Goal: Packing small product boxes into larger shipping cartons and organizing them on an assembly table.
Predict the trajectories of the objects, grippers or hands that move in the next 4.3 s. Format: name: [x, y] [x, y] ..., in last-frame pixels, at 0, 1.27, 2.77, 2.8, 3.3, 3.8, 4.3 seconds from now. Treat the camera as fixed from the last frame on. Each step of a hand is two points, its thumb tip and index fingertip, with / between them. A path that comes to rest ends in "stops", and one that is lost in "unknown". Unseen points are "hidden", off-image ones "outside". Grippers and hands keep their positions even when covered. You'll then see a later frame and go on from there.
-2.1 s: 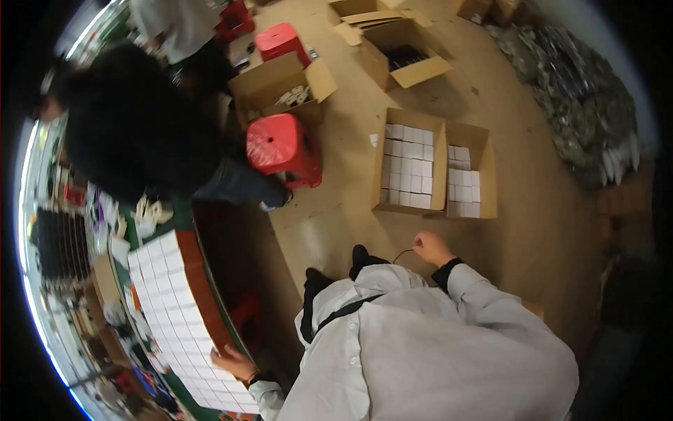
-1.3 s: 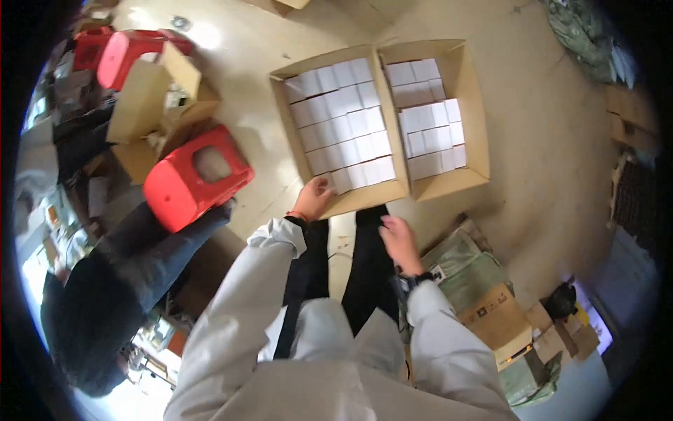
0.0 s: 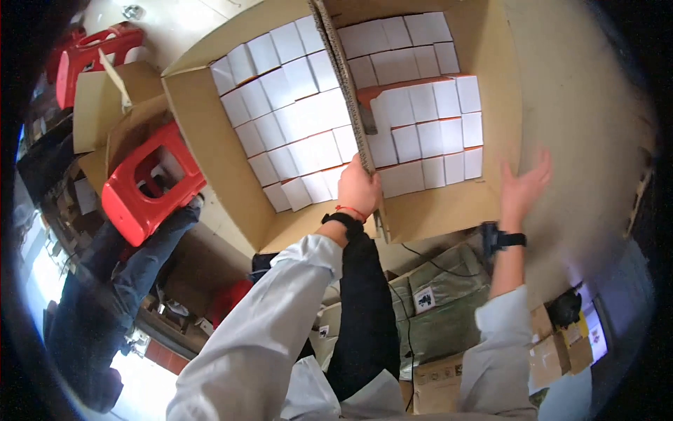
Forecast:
open cardboard shipping carton: [421, 114] [439, 182] [396, 201] stops
left hand: [374, 174]/[367, 162] [368, 187]/[357, 180] [409, 217]/[407, 218] [413, 208]/[410, 213] [400, 195]/[389, 185] [395, 158]/[381, 149] [412, 192]/[405, 183]
right hand: [514, 157]/[542, 150] [427, 253]/[430, 253] [403, 188]/[396, 173] [398, 178]/[389, 164] [414, 154]/[416, 133] [400, 151]/[394, 139] [388, 142]/[384, 128]

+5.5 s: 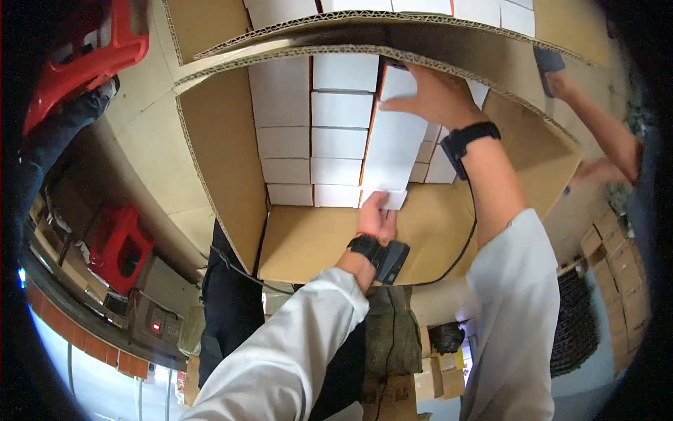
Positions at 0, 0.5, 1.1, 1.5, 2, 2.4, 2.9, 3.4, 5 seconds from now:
row of five white and orange boxes: [394, 137] [426, 146] [444, 248] outside hidden hidden hidden hidden hidden
left hand: [383, 190]/[382, 187] [399, 172]/[378, 169] [387, 265]/[370, 230] outside unknown
right hand: [389, 103]/[405, 61] [469, 117]/[478, 101] [505, 244]/[519, 225] outside unknown

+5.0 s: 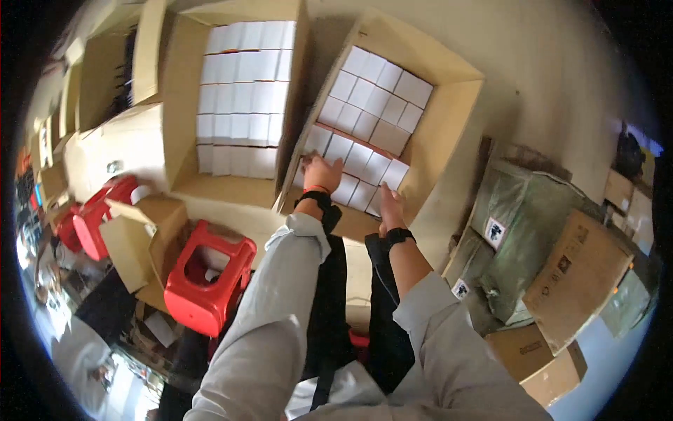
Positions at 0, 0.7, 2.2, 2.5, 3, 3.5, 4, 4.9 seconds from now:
block of ten white and orange boxes: [352, 172] [356, 170] outside outside outside outside outside hidden
left hand: [351, 159]/[324, 148] [325, 140]/[309, 147] outside outside outside outside outside [360, 208]/[349, 197]
right hand: [393, 182]/[392, 186] [398, 175]/[388, 184] outside outside outside outside outside [448, 200]/[447, 192]

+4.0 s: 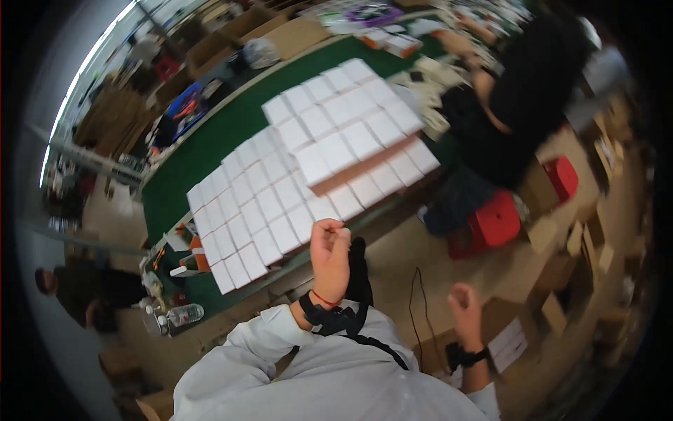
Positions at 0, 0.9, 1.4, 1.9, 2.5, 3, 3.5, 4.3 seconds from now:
block of ten white and orange boxes: [428, 329] [428, 329] [426, 330] [424, 314] [413, 329] [418, 318] [414, 311] [433, 330]
left hand: [344, 232]/[338, 224] [449, 323]/[448, 318] [442, 326]/[455, 322] [446, 321]/[456, 315] [446, 328]/[450, 324] [445, 306]/[444, 297] [435, 302]/[432, 292] [460, 313]/[458, 305]
right hand: [449, 294]/[455, 284] [428, 353]/[424, 352] [425, 345]/[410, 346] [410, 341]/[408, 340] [406, 349]/[403, 345] [427, 341]/[418, 339] [425, 337]/[417, 337] [433, 363]/[429, 363]

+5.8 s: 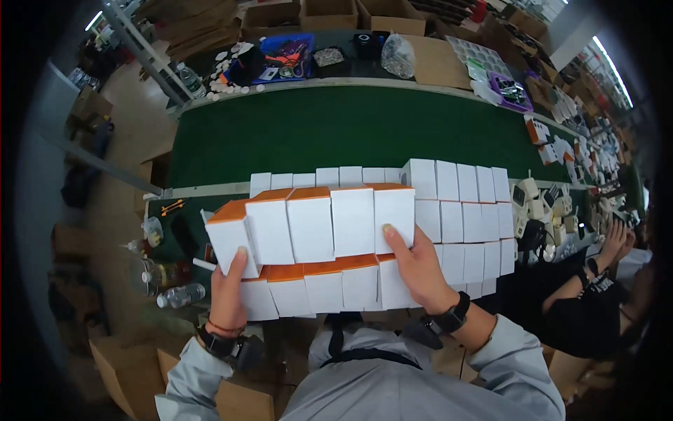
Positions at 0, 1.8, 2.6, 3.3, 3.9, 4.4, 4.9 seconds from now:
block of ten white and orange boxes: [321, 253] [328, 198] hidden hidden hidden hidden hidden
block of ten white and orange boxes: [391, 350] [391, 350] [391, 350] [363, 364] [370, 358] [369, 362] [360, 364]
left hand: [239, 254]/[245, 244] [255, 209]/[257, 193] [453, 410]/[459, 407] [384, 395]/[398, 395] [388, 396]/[400, 392] [391, 392]/[398, 388] [389, 396]/[392, 387]
right hand: [388, 232]/[384, 224] [363, 250]/[370, 202] outside [358, 394]/[348, 389] [360, 393]/[352, 384] [362, 405]/[354, 398] [354, 404]/[348, 393]

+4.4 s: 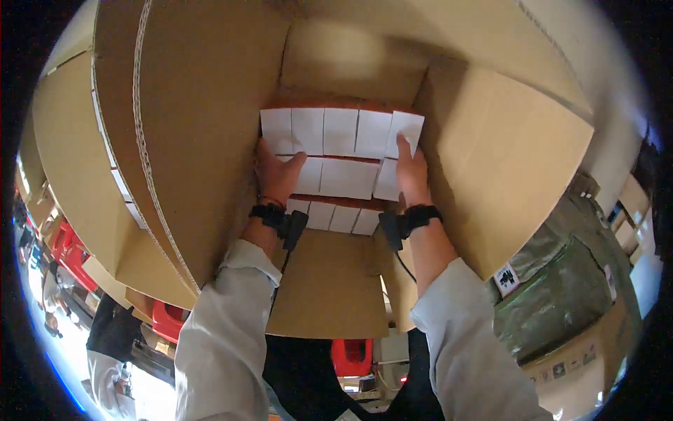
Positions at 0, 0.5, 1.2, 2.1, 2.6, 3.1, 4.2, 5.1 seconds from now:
block of ten white and orange boxes: [339, 153] [352, 149] [308, 368] outside hidden hidden hidden hidden
small white product box: hidden hidden hidden hidden hidden hidden outside [294, 299]
left hand: [297, 154]/[273, 140] [302, 129]/[292, 137] [246, 306]/[241, 283] outside outside outside outside [343, 320]/[347, 315]
right hand: [398, 136]/[405, 144] [416, 124]/[414, 138] [500, 293]/[484, 266] outside outside outside outside [300, 303]/[286, 295]

